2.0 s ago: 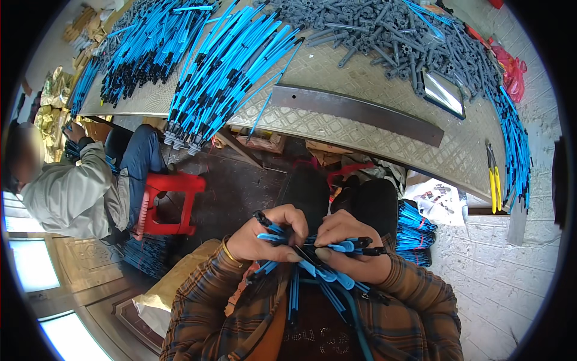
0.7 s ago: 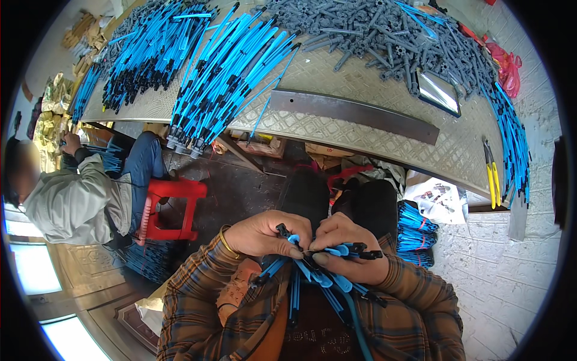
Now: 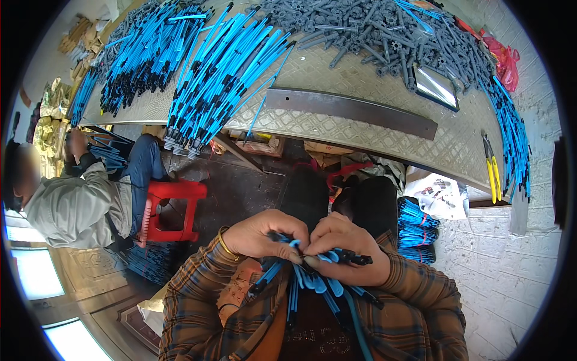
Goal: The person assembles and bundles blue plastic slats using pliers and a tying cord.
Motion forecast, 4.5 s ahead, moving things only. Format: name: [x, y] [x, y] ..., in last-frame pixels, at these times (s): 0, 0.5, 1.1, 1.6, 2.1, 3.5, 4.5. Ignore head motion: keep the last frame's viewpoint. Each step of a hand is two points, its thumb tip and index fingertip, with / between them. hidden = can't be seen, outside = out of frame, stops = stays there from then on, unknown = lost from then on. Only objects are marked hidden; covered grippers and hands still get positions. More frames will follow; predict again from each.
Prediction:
blue slat bundle strung on wire: [311, 269] [316, 253] [316, 266] [312, 259] [314, 248] [325, 273] [344, 249]
left hand: [295, 268]/[303, 254] [297, 245]/[297, 233] [308, 245]/[306, 254] [305, 240]/[304, 253] [313, 222]/[311, 235] [312, 275]/[320, 270] [352, 51]/[360, 41]
right hand: [316, 266]/[312, 254] [327, 257]/[328, 238] [365, 185]/[330, 172] [336, 288]/[316, 227] [317, 254]/[308, 223] [324, 275]/[325, 261] [341, 255]/[336, 252]

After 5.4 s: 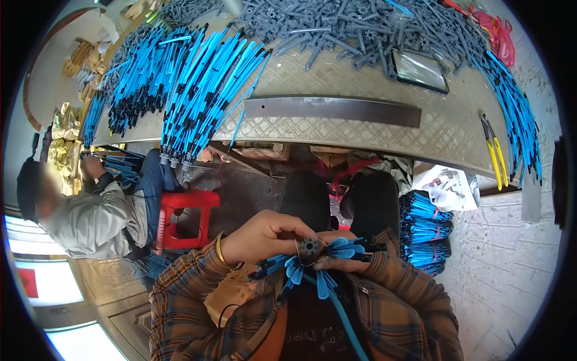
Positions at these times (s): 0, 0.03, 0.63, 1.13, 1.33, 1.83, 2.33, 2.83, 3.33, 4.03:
blue slat bundle strung on wire: [311, 264] [310, 265] [309, 271] [310, 276] [309, 277] [310, 279] [307, 276] [304, 288] [308, 292] [304, 172]
grey plastic notched hub: [309, 247] [308, 248] [307, 256] [303, 263] [303, 261] [302, 265] [301, 265] [305, 278] [308, 288] [307, 180]
left hand: [301, 250]/[315, 237] [300, 251]/[314, 239] [288, 272]/[311, 247] [298, 273]/[309, 251] [301, 268]/[307, 250] [301, 272]/[305, 254] [294, 279]/[309, 255] [290, 289]/[299, 264] [295, 293]/[350, 218] [305, 227]/[284, 185]
right hand: [315, 271]/[314, 261] [313, 271]/[312, 260] [309, 271]/[308, 255] [309, 273]/[311, 257] [308, 274]/[311, 258] [318, 264]/[317, 255] [310, 272]/[314, 256] [310, 282]/[307, 261] [314, 291]/[299, 271] [302, 200]/[307, 181]

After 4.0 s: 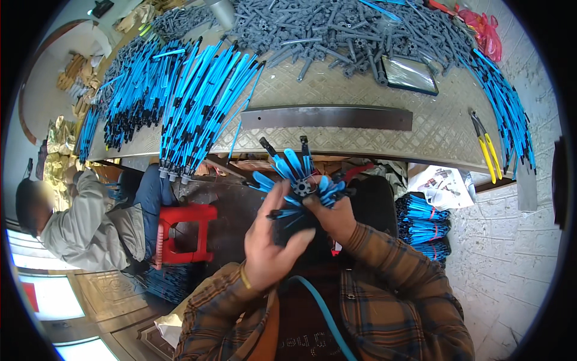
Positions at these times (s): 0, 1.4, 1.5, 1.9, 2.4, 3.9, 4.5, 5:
blue slat bundle strung on wire: [299, 180] [308, 214] [308, 215] [306, 216] [308, 224] [309, 227] [313, 214] [320, 210]
grey plastic notched hub: [303, 188] [309, 219] [309, 221] [304, 220] [308, 228] [305, 233] hidden hidden
left hand: [305, 232]/[282, 193] [319, 233]/[317, 208] [319, 234]/[316, 210] [319, 226]/[313, 212] [321, 239]/[316, 207] [317, 240]/[308, 222] [246, 214]/[305, 188] [323, 238]/[322, 206]
right hand: [299, 208]/[303, 188] [321, 231]/[320, 225] [320, 231]/[319, 225] [323, 230]/[319, 218] [327, 242]/[317, 212] [335, 235]/[322, 225] [338, 224]/[334, 215] [335, 233]/[334, 223]

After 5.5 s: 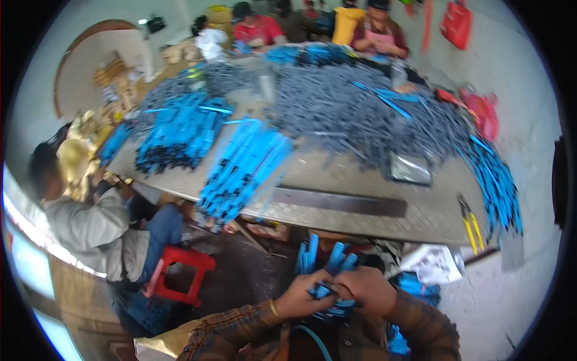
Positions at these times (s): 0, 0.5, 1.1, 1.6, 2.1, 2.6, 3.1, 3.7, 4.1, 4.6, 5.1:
blue slat bundle strung on wire: [326, 278] [318, 275] [315, 275] [310, 276] [306, 274] [316, 275] [320, 276] [321, 281] [319, 283] [316, 291] [341, 265]
grey plastic notched hub: [322, 291] [314, 279] [312, 281] [305, 284] [302, 280] [312, 282] [317, 282] [317, 286] [315, 288] [310, 297] hidden
yellow-handled pliers: [470, 222] [470, 222] [366, 287] [343, 286] [340, 294] [345, 306] [349, 308] [347, 309] [352, 304] [351, 308] [370, 299]
left hand: [331, 299]/[330, 287] [329, 295]/[325, 284] [330, 300]/[337, 279] [324, 308]/[334, 276] [318, 308]/[325, 285] [322, 304]/[328, 284] [324, 303]/[332, 284] [324, 311]/[334, 287] [321, 313]/[334, 292] [315, 320]/[330, 300] [344, 292]/[348, 269]
right hand: [337, 295]/[337, 288] [439, 235]/[443, 226] [387, 299]/[382, 289] [364, 296]/[358, 282] [354, 312]/[349, 292] [357, 323]/[347, 309] [358, 325]/[346, 322] [360, 319]/[348, 326] [364, 312]/[360, 322] [361, 322]/[356, 329] [373, 303]/[382, 295]

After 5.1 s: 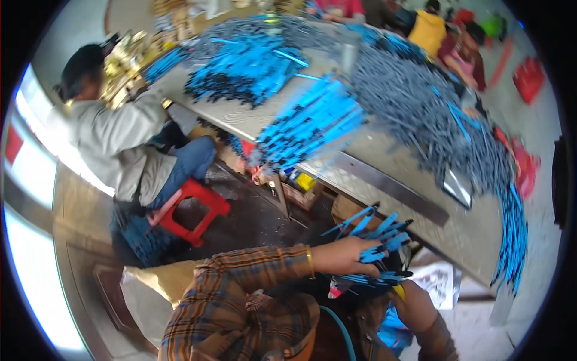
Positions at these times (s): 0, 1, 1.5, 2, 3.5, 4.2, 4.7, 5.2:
blue slat bundle strung on wire: [379, 248] [307, 118] hidden hidden hidden hidden hidden hidden
yellow-handled pliers: [397, 290] [473, 247] [476, 253] stops
bunch of blue slats with black joints: hidden hidden [504, 223] [505, 211] [439, 227] [456, 213] [451, 209] [456, 215]
blue folding slat with black joints: hidden hidden hidden hidden [506, 233] [484, 216] [464, 224] [466, 235]
left hand: [373, 276]/[383, 255] [326, 102]/[325, 96] [351, 114]/[359, 101] [385, 133]/[391, 126] [426, 184]/[447, 195] [463, 195]/[466, 192] [461, 197]/[457, 196] [462, 207]/[459, 200]
right hand: [391, 296]/[400, 291] [465, 266]/[473, 260] [499, 244]/[503, 242] [503, 238]/[501, 246] [493, 261]/[501, 248] [484, 271]/[489, 261] [441, 293]/[448, 285] [447, 290]/[455, 272]

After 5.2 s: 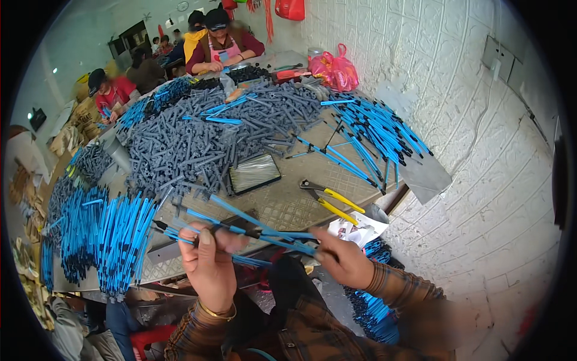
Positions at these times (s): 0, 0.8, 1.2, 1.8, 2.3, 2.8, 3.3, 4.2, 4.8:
bunch of blue slats with black joints: [207, 245] [231, 246] [232, 213] [220, 226] [232, 235] [229, 229] [251, 261] [234, 220] [242, 235]
blue folding slat with black joints: [341, 161] [319, 162] [264, 212] [260, 233] [276, 236] [283, 226] hidden hidden hidden
blue folding slat with black joints: hidden hidden hidden hidden hidden hidden [368, 175] [287, 235] [267, 229]
left hand: [203, 236]/[203, 228] [234, 240]/[240, 225] [251, 202]/[244, 194] [238, 212]/[226, 207] [202, 212]/[217, 194] [219, 214]/[217, 200] [242, 252]/[259, 242] [249, 208]/[243, 202] [244, 231]/[238, 213]
right hand: [315, 268]/[304, 251] [351, 179]/[356, 179] [318, 240]/[316, 240] [301, 267]/[299, 253] [308, 280]/[305, 272] [323, 256]/[318, 237] [382, 207]/[389, 204] [341, 306]/[342, 302] [347, 218]/[346, 208]

